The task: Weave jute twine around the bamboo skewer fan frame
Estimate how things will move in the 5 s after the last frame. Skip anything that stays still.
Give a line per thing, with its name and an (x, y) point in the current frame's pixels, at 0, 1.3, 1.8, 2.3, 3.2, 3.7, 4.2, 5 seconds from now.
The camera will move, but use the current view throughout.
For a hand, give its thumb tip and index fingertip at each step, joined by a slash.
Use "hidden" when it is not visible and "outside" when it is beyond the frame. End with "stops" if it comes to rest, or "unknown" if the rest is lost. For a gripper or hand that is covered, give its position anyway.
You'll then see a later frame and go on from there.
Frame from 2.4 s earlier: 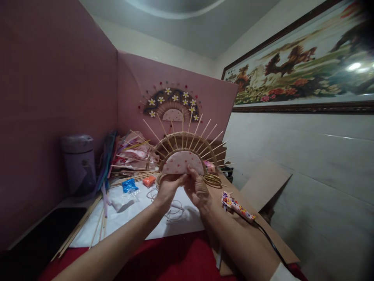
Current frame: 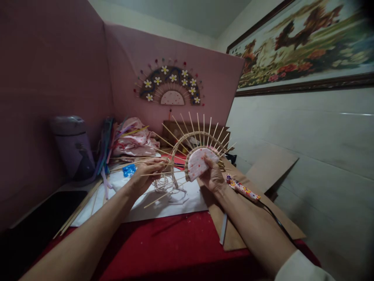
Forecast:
bamboo skewer fan frame with pink base: (199, 151) (206, 147) stops
jute twine: (165, 184) (170, 187) (170, 187) (168, 186) (169, 187) (168, 189) (165, 187) (173, 189)
left hand: (167, 165)/(168, 161) (169, 167)/(173, 169) (164, 164)/(168, 165) (157, 162)/(161, 161) (174, 175)/(176, 171) (174, 175)/(177, 169) (163, 169)/(167, 165) (172, 175)/(178, 174)
right hand: (203, 156)/(203, 154) (208, 152)/(209, 152) (211, 150)/(210, 152) stops

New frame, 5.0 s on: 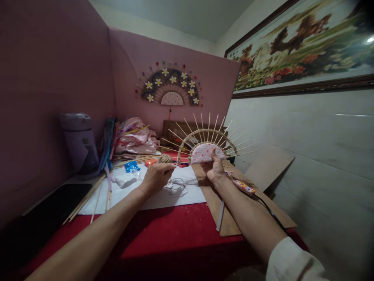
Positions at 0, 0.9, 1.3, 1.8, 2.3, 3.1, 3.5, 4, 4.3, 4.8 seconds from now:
jute twine: (174, 182) (169, 181) (170, 182) (173, 183) (174, 183) (174, 183) (170, 182) (169, 182) (168, 180) (166, 180)
left hand: (172, 170)/(177, 169) (162, 165)/(171, 162) (172, 170)/(176, 165) (174, 174)/(179, 167) (175, 172)/(177, 169) (176, 174)/(179, 170) (170, 163)/(173, 163) (164, 161)/(164, 162) (165, 160)/(165, 161) (169, 161)/(168, 159)

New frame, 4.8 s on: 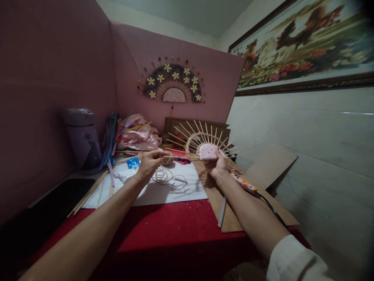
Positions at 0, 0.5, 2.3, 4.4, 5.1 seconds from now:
bamboo skewer fan frame with pink base: (209, 144) (205, 144) (200, 144) stops
jute twine: (168, 176) (174, 180) (176, 182) stops
left hand: (171, 157)/(170, 155) (177, 171)/(179, 170) (179, 175)/(182, 177) (180, 176)/(181, 179) (181, 178)/(182, 181)
right hand: (216, 147)/(213, 149) (212, 146)/(207, 147) (209, 146)/(204, 147) (212, 145)/(206, 147) (211, 145)/(206, 145)

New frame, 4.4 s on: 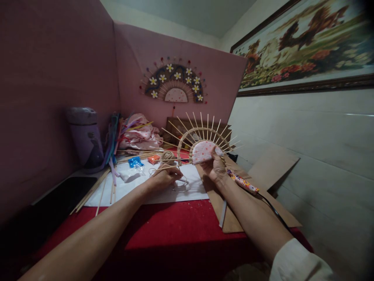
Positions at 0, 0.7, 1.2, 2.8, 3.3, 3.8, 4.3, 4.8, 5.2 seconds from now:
left hand: (181, 176)/(183, 179) (182, 178)/(183, 180) (182, 178)/(183, 181) (183, 180)/(183, 183) (185, 178)/(184, 179) (180, 166)/(181, 161) (178, 163)/(177, 164) (179, 163)/(178, 163) (178, 157)/(176, 163)

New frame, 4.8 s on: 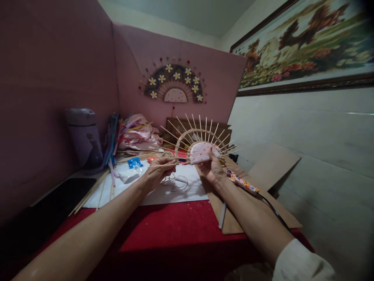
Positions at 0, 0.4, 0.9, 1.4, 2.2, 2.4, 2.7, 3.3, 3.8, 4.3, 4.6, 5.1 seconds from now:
jute twine: (174, 181) (172, 180) (170, 178) (170, 177) (167, 176) (167, 176) (169, 178) stops
left hand: (178, 164)/(178, 164) (177, 158)/(175, 163) (167, 154)/(165, 157) (164, 152)/(161, 154) (163, 152)/(162, 153) (163, 152)/(162, 153) (163, 150)/(163, 151) (162, 149)/(160, 152) stops

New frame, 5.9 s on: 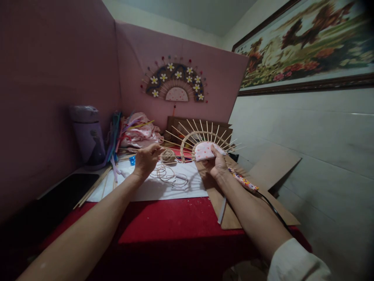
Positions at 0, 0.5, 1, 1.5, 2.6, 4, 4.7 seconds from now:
bamboo skewer fan frame with pink base: (205, 144) (203, 143) (197, 145) (201, 144) stops
left hand: (164, 149)/(163, 152) (172, 157)/(169, 162) (176, 160)/(176, 161) (180, 160)/(176, 161) (184, 165)/(183, 160) (183, 161)/(184, 162) (181, 160)/(178, 163)
right hand: (210, 146)/(208, 147) (209, 146)/(206, 146) (203, 147)/(201, 148) (206, 147)/(202, 147) stops

